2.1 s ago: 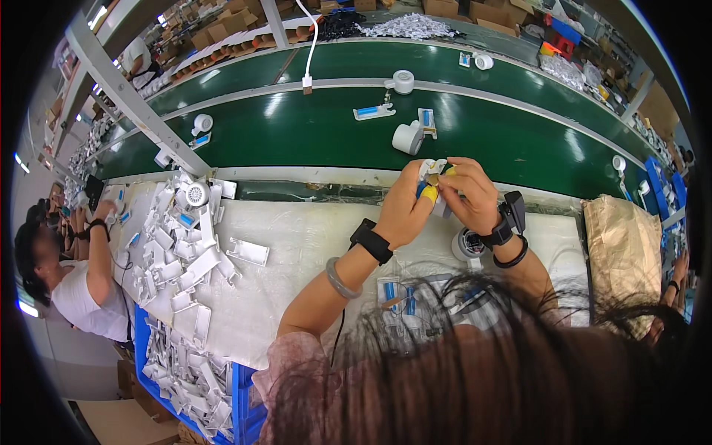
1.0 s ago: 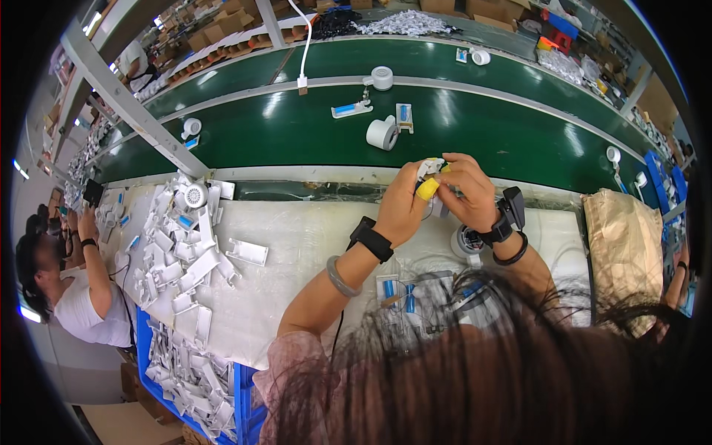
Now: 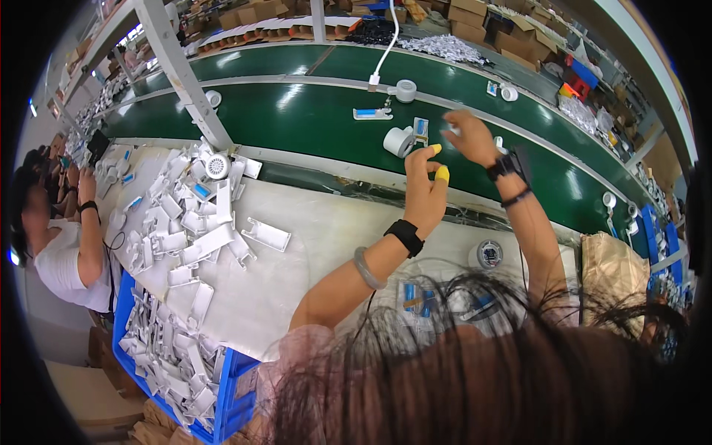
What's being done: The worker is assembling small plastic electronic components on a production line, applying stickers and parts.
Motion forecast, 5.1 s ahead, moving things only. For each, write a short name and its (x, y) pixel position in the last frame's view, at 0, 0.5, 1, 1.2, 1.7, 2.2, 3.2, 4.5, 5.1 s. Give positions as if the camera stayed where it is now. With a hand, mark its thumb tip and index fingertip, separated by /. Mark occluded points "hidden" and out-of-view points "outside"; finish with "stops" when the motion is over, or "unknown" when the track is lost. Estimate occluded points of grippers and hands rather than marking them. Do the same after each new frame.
white mini fan assembly with blue battery: (389, 102) (371, 107) (352, 121) (382, 110) (440, 197) (454, 232) (455, 203) (454, 194) (463, 187)
left hand: (441, 178)/(437, 149) (421, 150)/(415, 122) (390, 129)/(377, 108) (385, 127)/(390, 128) (447, 173)/(457, 183) (462, 243)/(462, 247) (453, 183)/(455, 183) (446, 175)/(452, 173) (449, 190)/(457, 174)
right hand: (445, 135)/(447, 119) (364, 130)/(362, 125) (363, 130)/(360, 118) (391, 106)/(391, 97) (462, 207)/(460, 196) (462, 202)/(434, 203) (459, 199)/(463, 195) (471, 186)/(477, 179) (470, 191)/(473, 187)

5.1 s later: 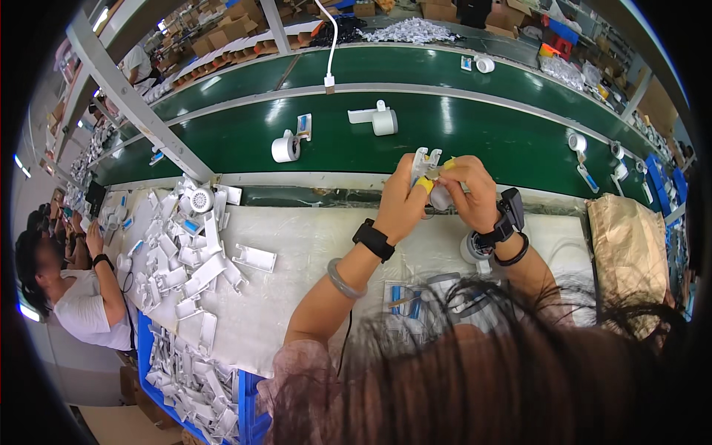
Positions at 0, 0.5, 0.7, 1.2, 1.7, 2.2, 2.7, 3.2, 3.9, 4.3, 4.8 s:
white mini fan assembly with blue battery: (431, 179) (436, 179) (436, 179) (439, 177) (438, 181) (356, 135) stops
white mini fan assembly with blue battery: (397, 297) (397, 297) (397, 297) (397, 297) (397, 297) (397, 297) (409, 290) (451, 181) (416, 205) (422, 197) (427, 193)
left hand: (421, 183)/(428, 164) (426, 185)/(435, 165) (428, 185)/(436, 168) (437, 182)/(433, 165) (428, 181)/(434, 174) (411, 172)/(401, 143) (416, 171)/(415, 148) (438, 190)/(425, 150) (418, 161)/(424, 162) (433, 187)/(428, 178) (430, 170)/(435, 169)
right hand: (445, 179)/(445, 175) (446, 179)/(447, 174) (446, 178)/(447, 173) (446, 179)/(447, 172) (443, 181)/(444, 176) (457, 195)/(451, 178) (421, 285)/(417, 279) (464, 155)/(461, 158) (451, 189)/(439, 192) (438, 229)/(430, 218) (449, 172)/(452, 167)

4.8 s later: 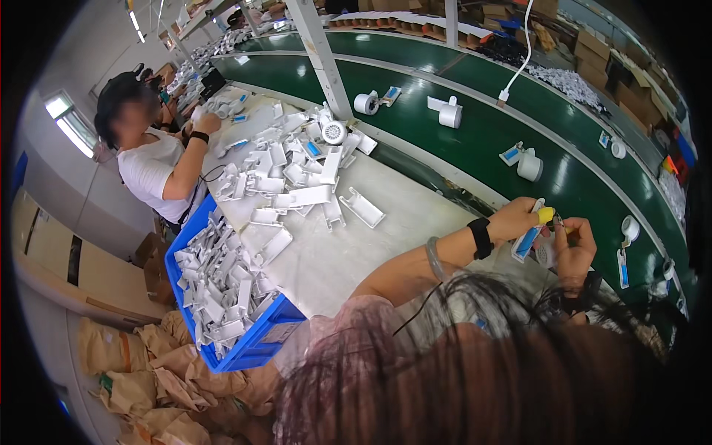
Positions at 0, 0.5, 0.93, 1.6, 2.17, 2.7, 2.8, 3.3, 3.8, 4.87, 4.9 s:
white mini fan assembly with blue battery: (535, 235) (543, 232) (552, 224) (556, 230) (557, 229) (560, 228) (559, 228) (559, 231) (560, 233) (542, 144) (542, 144)
white mini fan assembly with blue battery: (625, 245) (625, 245) (625, 245) (625, 245) (625, 245) (625, 245) (625, 245) (625, 245) (625, 245) (579, 206) (577, 208)
left hand: (547, 217)/(550, 219) (543, 214)/(549, 219) (540, 224)/(549, 219) (539, 233)/(549, 218) (539, 236)/(551, 220) (547, 234)/(556, 213) (546, 232)/(556, 213) (546, 232)/(552, 220) (547, 229)/(550, 225) (526, 213)/(528, 208) (528, 214)/(530, 211)
right hand: (559, 228)/(564, 226) (560, 226)/(570, 223) (555, 234)/(558, 229) (556, 235)/(559, 230) (554, 235)/(559, 228) (555, 234)/(560, 229) (555, 234)/(559, 229) (553, 237)/(559, 228) (553, 237)/(558, 229) (566, 234)/(579, 222) (561, 236)/(575, 222)

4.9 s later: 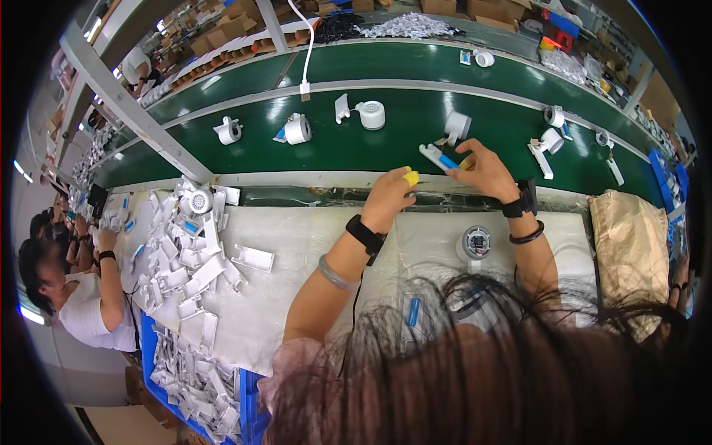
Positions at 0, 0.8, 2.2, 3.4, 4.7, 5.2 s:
white mini fan assembly with blue battery: (447, 145) (430, 190) (424, 186) (429, 186) (356, 140) (356, 140)
white mini fan assembly with blue battery: (545, 149) (545, 149) (545, 149) (545, 149) (460, 139) (459, 149)
left hand: (408, 174)/(411, 169) (412, 172)/(420, 169) (423, 185)/(425, 166) (427, 183)/(429, 169) (412, 177)/(415, 166) (415, 178)/(419, 170)
right hand: (457, 173)/(465, 151) (445, 191)/(448, 191) (441, 180)/(439, 174) (441, 182)/(439, 175) (459, 167)/(444, 150) (445, 174)/(446, 160)

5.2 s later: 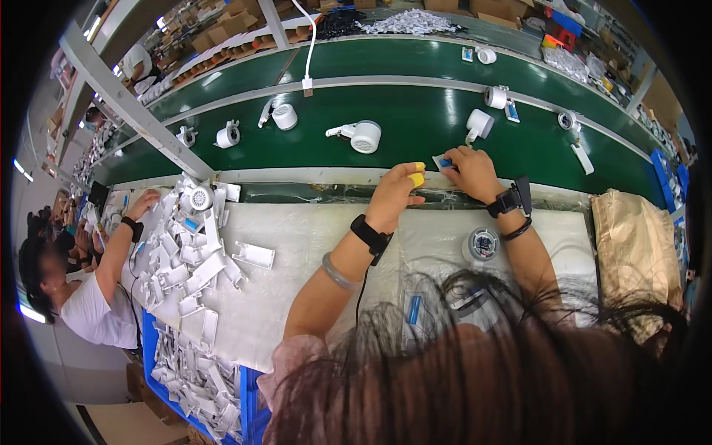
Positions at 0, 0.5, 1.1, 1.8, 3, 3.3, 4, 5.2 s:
white mini fan assembly with blue battery: (462, 146) (437, 191) (432, 210) (431, 183) (420, 177) (424, 178) stops
left hand: (417, 175)/(421, 166) (425, 173)/(440, 184) (441, 207)/(447, 206) (412, 176)/(418, 166) (417, 176)/(417, 158) (421, 182)/(420, 159) (424, 185)/(424, 160) (428, 177)/(426, 163)
right hand: (447, 171)/(448, 157) (433, 187)/(427, 175) (451, 193)/(442, 182) (443, 188)/(438, 184) (435, 180)/(433, 172) (439, 180)/(438, 173) stops

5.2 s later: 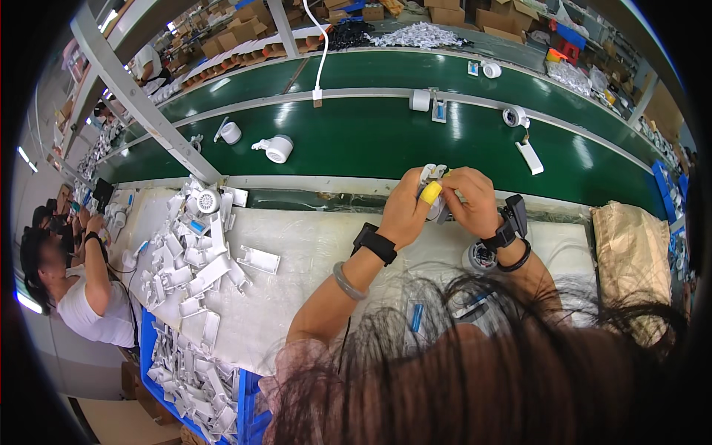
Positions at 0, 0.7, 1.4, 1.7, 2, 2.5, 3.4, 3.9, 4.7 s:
white mini fan assembly with blue battery: (433, 190) (434, 192) (434, 191) (436, 189) (436, 189) (430, 198) (296, 145) stops
white mini fan assembly with blue battery: (428, 105) (428, 105) (428, 105) (428, 105) (428, 105) (428, 105) (428, 105) (352, 104) (331, 130)
left hand: (433, 188)/(431, 175) (433, 190)/(433, 174) (434, 190)/(434, 174) (437, 192)/(435, 177) (432, 190)/(434, 172) (419, 184)/(424, 186) (445, 224)/(447, 217) (440, 222)/(437, 219) (417, 178)/(418, 175)
right hand: (444, 189)/(445, 182) (445, 190)/(444, 182) (445, 193)/(444, 184) (446, 192)/(444, 184) (445, 192)/(444, 184) (442, 190)/(445, 183) (416, 136)/(415, 127) (377, 123)/(379, 112) (383, 147)/(390, 138)

